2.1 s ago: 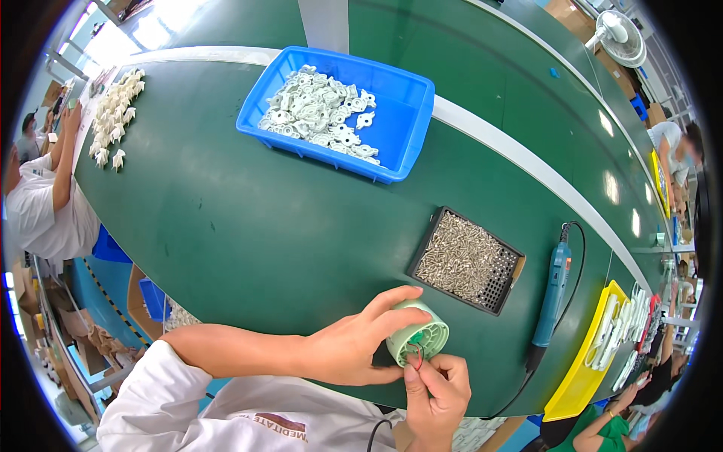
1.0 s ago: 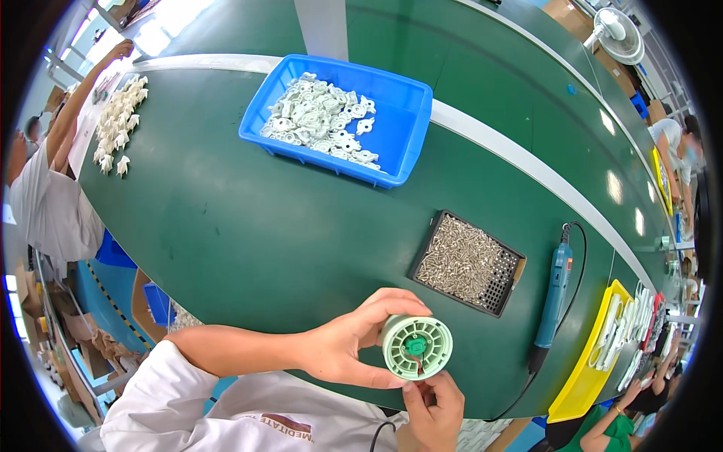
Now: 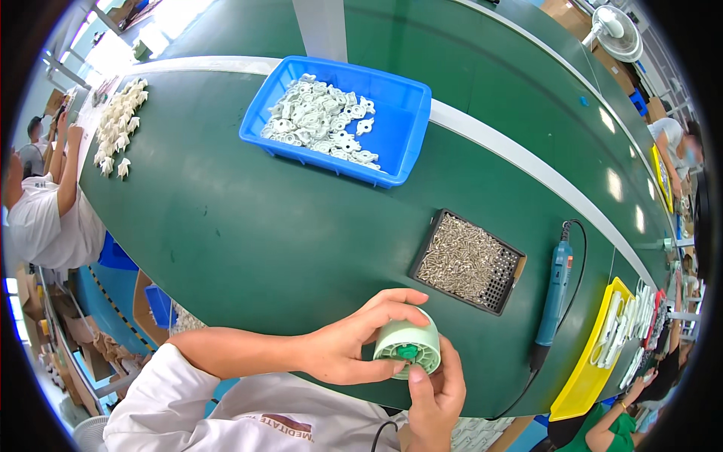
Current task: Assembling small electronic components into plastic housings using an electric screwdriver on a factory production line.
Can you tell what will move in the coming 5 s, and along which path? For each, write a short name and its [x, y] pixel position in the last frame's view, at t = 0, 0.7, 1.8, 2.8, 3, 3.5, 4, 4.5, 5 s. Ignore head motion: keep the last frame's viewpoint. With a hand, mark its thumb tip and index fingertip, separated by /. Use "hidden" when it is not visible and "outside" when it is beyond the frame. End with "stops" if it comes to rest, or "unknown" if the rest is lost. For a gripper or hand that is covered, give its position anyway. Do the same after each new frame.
light green plastic housing: [407, 344] [405, 336] [398, 335] [416, 345] [421, 344] [425, 347] [431, 352] [441, 353] [429, 347]
left hand: [397, 369]/[427, 321] [400, 360]/[420, 307] [401, 344]/[416, 304] [413, 360]/[433, 309] [416, 363]/[431, 309] [421, 363]/[438, 312] [430, 364]/[434, 315] [370, 135]/[363, 124] [390, 141]/[392, 128]
right hand: [415, 368]/[433, 335] [426, 370]/[424, 350] [402, 368]/[404, 367] [426, 364]/[420, 377] [433, 362]/[423, 373] [434, 367]/[426, 377] [413, 384]/[469, 332] [417, 371]/[468, 330] [399, 366]/[457, 330]

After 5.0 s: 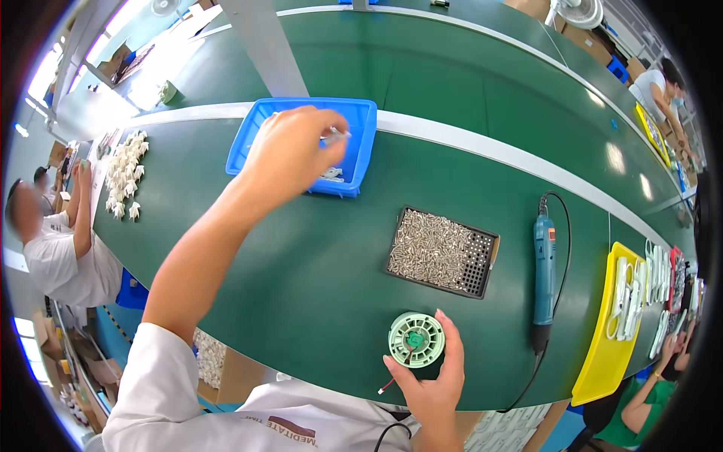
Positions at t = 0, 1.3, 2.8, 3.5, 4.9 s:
light green plastic housing: [416, 339] [409, 337] [424, 345] [425, 348] [439, 346]
teal electric screwdriver: [543, 277] [543, 277] [600, 288] [567, 259] [442, 339]
small white plastic plate: [334, 136] hidden [421, 342] [423, 345] [428, 343]
left hand: [342, 155]/[344, 144] [399, 346]/[417, 327] [414, 345]/[413, 316] [417, 347]/[416, 315] [420, 348]/[423, 310]
right hand: [389, 361]/[442, 319] [381, 358]/[434, 318] [623, 300]/[627, 240] [604, 274]/[580, 230] [565, 441]/[547, 334]

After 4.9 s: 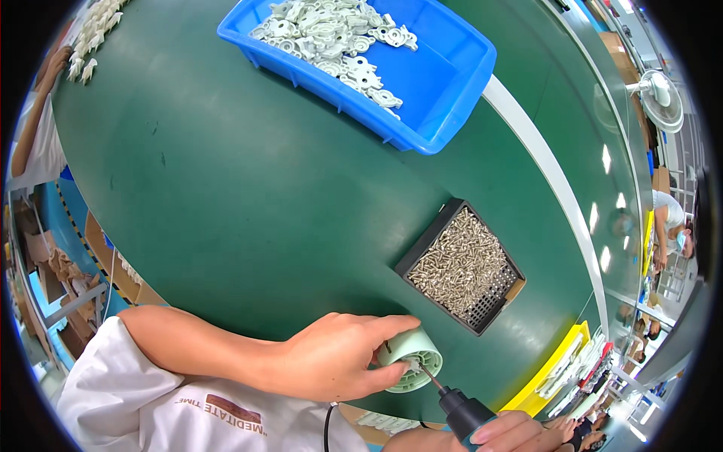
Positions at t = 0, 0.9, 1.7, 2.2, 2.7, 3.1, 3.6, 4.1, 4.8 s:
light green plastic housing: [411, 359] [439, 330] [521, 12] [574, 42] stops
light green plastic housing: outside outside outside outside outside outside [375, 315] [382, 333] [369, 333]
teal electric screwdriver: [472, 423] [576, 423] [566, 295] [562, 296] [536, 297] [526, 281] [527, 334] stops
small white plastic plate: [411, 365] [453, 344] hidden hidden hidden hidden hidden hidden hidden
left hand: [403, 370]/[416, 321] [456, 341]/[465, 282] outside unknown
right hand: outside [595, 442]/[611, 406] [552, 309]/[535, 290] [562, 303]/[541, 286] [553, 292]/[535, 270] [499, 294]/[512, 294] [419, 375]/[413, 354] [400, 372]/[420, 347] [383, 392]/[375, 386]

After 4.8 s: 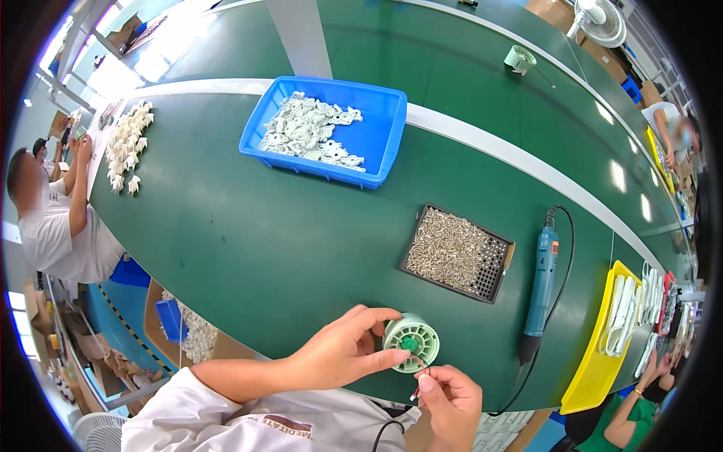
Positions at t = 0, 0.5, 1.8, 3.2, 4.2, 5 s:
small white plastic plate: hidden hidden hidden hidden [343, 95] [362, 239]
left hand: [398, 360]/[395, 318] [410, 367]/[431, 318] [412, 383]/[428, 319] [406, 376]/[441, 330] [348, 123]/[343, 107] [366, 334]/[397, 317]
right hand: [424, 376]/[419, 377] [434, 369]/[440, 365] [436, 389]/[443, 382] [418, 380]/[451, 338] [401, 362]/[453, 326] [401, 365]/[455, 329]

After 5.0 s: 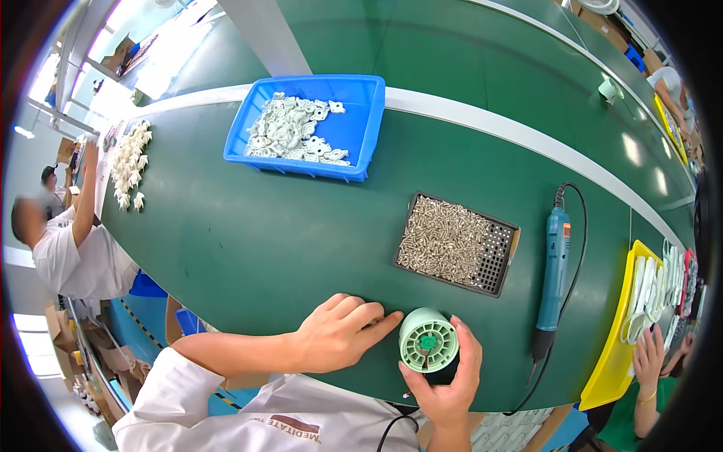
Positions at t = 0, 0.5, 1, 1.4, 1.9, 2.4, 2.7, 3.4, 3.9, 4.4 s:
light green plastic housing: [428, 340] [428, 341] [430, 340] [429, 340] [428, 340] [426, 341] [428, 340] [444, 328] [442, 329] hidden
teal electric screwdriver: [554, 277] [554, 277] [554, 277] [554, 277] [554, 277] [554, 277] [554, 277] [558, 269] [641, 321] [572, 266]
small white plastic plate: [349, 236] [369, 323] [420, 347] [428, 342] [431, 343] [428, 344] [429, 343] [445, 330] [442, 332] hidden
left hand: [366, 334]/[396, 315] [363, 331]/[370, 304] [403, 355]/[413, 339] [417, 357]/[430, 331] [425, 341]/[425, 299] [420, 348]/[414, 312] [421, 347]/[415, 313] [438, 332]/[434, 299] [435, 335]/[437, 305] unknown
right hand: [403, 365]/[458, 326] [405, 367]/[459, 327] [404, 364]/[457, 327] [403, 363]/[455, 326] [402, 363]/[455, 327] [399, 362]/[453, 335] [399, 367]/[438, 346] [551, 279]/[568, 274] [674, 336]/[684, 277] [650, 324]/[619, 232]

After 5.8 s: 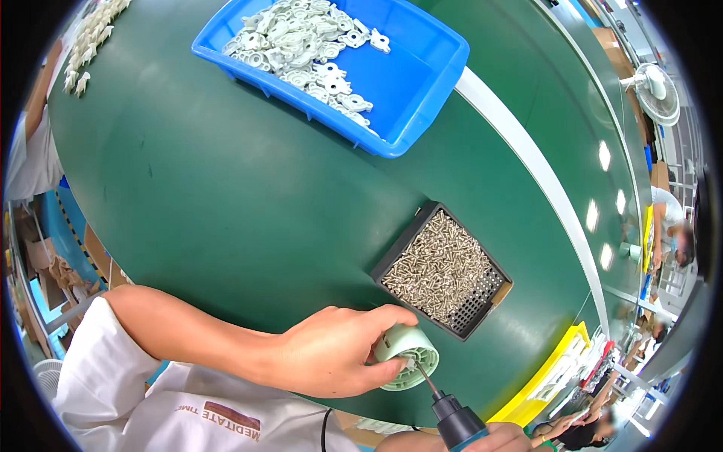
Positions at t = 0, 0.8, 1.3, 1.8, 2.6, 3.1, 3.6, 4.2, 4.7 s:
light green plastic housing: [407, 356] [411, 363] [440, 346] [499, 9] [577, 54] stops
light green plastic housing: hidden hidden hidden hidden hidden outside [267, 33] [379, 305] [375, 315]
teal electric screwdriver: hidden [460, 424] [528, 347] [552, 307] [547, 323] [529, 315] [523, 302] [541, 367] [541, 367]
left hand: [401, 368]/[406, 323] [398, 372]/[413, 331] [442, 369]/[454, 320] [508, 6]/[501, 15] outside outside unknown

